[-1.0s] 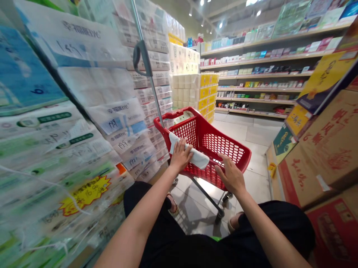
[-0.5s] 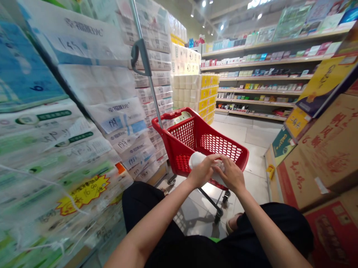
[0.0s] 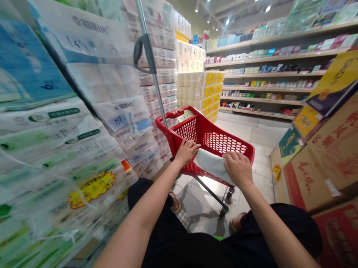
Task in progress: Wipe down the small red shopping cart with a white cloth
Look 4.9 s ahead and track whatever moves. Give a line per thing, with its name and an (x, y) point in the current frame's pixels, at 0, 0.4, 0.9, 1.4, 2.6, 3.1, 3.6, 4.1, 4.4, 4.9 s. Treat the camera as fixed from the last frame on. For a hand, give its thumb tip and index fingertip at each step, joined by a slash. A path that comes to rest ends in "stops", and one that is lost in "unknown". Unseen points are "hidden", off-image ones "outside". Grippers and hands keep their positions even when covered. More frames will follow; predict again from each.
white cloth: (211, 164) (219, 163) (231, 171) (221, 165) (213, 164) (213, 160) (220, 168) (194, 150) (185, 143) (206, 159)
small red shopping cart: (205, 147) (207, 146) (207, 146) (208, 146) (210, 148) stops
left hand: (198, 150)/(201, 146) (197, 153)/(203, 144) (198, 155)/(203, 149) (199, 156)/(202, 149) (209, 157)/(210, 150) (213, 157)/(216, 147) (222, 167)/(226, 158) (199, 153)/(206, 150) (191, 147)/(193, 141) (208, 173)/(216, 160)
right hand: (224, 160)/(223, 157) (213, 157)/(218, 159) (238, 170)/(242, 173) (213, 159)/(218, 161) (223, 160)/(218, 152) (215, 157)/(214, 155) (233, 154)/(228, 149) (222, 158)/(225, 163) (218, 160)/(224, 166) (217, 162)/(222, 164)

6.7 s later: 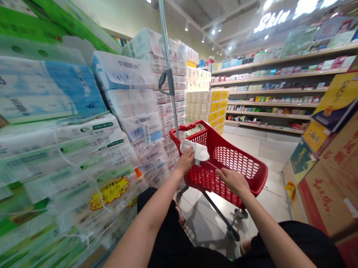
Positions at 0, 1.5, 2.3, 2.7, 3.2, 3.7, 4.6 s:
white cloth: (194, 151) (190, 148) (188, 147) (211, 163) (198, 154) (216, 167) (222, 174)
left hand: (194, 159)/(197, 151) (198, 160)/(194, 149) (197, 157)/(191, 147) (220, 187)/(215, 169) (200, 163)/(200, 153) (223, 182)/(222, 167) (217, 174)/(221, 165)
right hand: (217, 170)/(224, 178) (214, 170)/(220, 176) (214, 171)/(220, 176) (217, 168)/(220, 176) (217, 167)/(220, 176) (221, 164)/(222, 170) (219, 165)/(219, 157)

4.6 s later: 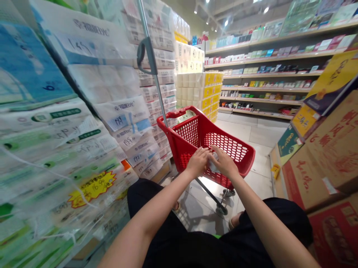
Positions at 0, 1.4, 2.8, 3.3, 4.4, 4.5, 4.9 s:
white cloth: (213, 163) (213, 160) (223, 168) (235, 173) (240, 174) (238, 172) (220, 163)
left hand: (208, 163)/(213, 153) (203, 149)/(199, 148) (204, 151)/(200, 150) stops
right hand: (211, 155)/(211, 146) (210, 156)/(215, 158) (227, 170)/(224, 158) (227, 168)/(231, 166) (235, 173)/(233, 163) (236, 172)/(236, 167) (213, 162)/(219, 160)

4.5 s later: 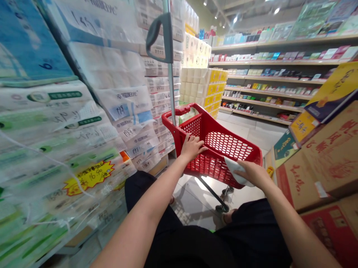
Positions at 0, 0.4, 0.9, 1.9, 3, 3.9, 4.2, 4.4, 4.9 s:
white cloth: (238, 171) (222, 161) (233, 170) (227, 167) (230, 169) (228, 168) (212, 158) (208, 156) (216, 162)
left hand: (208, 148)/(203, 146) (208, 148)/(204, 146) (205, 148)/(201, 145) (205, 148)/(200, 146) (204, 148)/(200, 146) (204, 148)/(199, 146) (203, 148)/(200, 146) (202, 148)/(201, 146) (211, 146)/(211, 144)
right hand: (237, 171)/(237, 166) (215, 159)/(221, 159) (230, 168)/(234, 170) (223, 164)/(226, 164) (230, 171)/(232, 169) (226, 166)/(231, 168) (209, 156)/(213, 157) (208, 156)/(209, 150) (228, 162)/(227, 166)

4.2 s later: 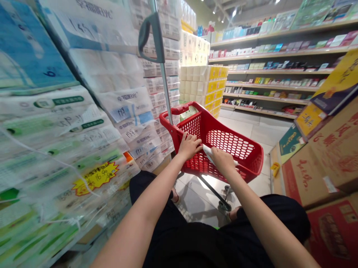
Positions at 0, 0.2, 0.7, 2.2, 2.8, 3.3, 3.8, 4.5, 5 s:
white cloth: (213, 156) (208, 153) (216, 160) (211, 158) (211, 161) (207, 157) (180, 140) (204, 156) (184, 139)
left hand: (203, 146)/(200, 144) (202, 146)/(201, 144) (211, 144)/(211, 142) (208, 154)/(211, 143) (202, 142)/(203, 139) (209, 159)/(217, 151) (196, 147)/(185, 135) (220, 169)/(211, 151) (198, 144)/(190, 133)
right hand: (210, 154)/(214, 154) (209, 154)/(209, 148) (228, 159)/(228, 163) (225, 157)/(223, 157) (239, 156)/(234, 160) (230, 154)/(227, 158) (226, 155)/(227, 161) (224, 159)/(225, 163) (222, 161)/(222, 163)

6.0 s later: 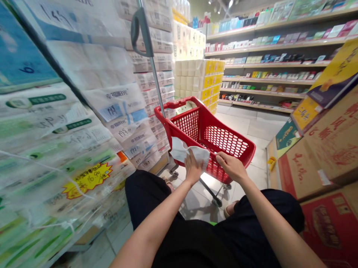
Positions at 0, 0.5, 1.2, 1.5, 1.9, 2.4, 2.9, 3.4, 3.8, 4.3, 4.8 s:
white cloth: (190, 153) (195, 163) (204, 153) (207, 153) (179, 136) (198, 151) (215, 160) (181, 138) (203, 151) (208, 159) (211, 160)
left hand: (203, 161)/(191, 150) (206, 168)/(199, 153) (209, 168)/(212, 157) (211, 158)/(215, 151) (183, 134)/(185, 132) (208, 150)/(205, 147) (225, 163)/(225, 158) (188, 136)/(188, 135) (208, 148)/(210, 143) (197, 136)/(197, 137) (198, 140)/(196, 140)
right hand: (217, 157)/(216, 158) (217, 157)/(216, 158) (219, 157)/(217, 160) (218, 156)/(221, 163) (218, 156)/(221, 164) (220, 153)/(217, 147) (226, 150)/(223, 143) (227, 151)/(223, 145) (225, 151)/(223, 142) (216, 158)/(214, 151) (195, 148)/(200, 145)

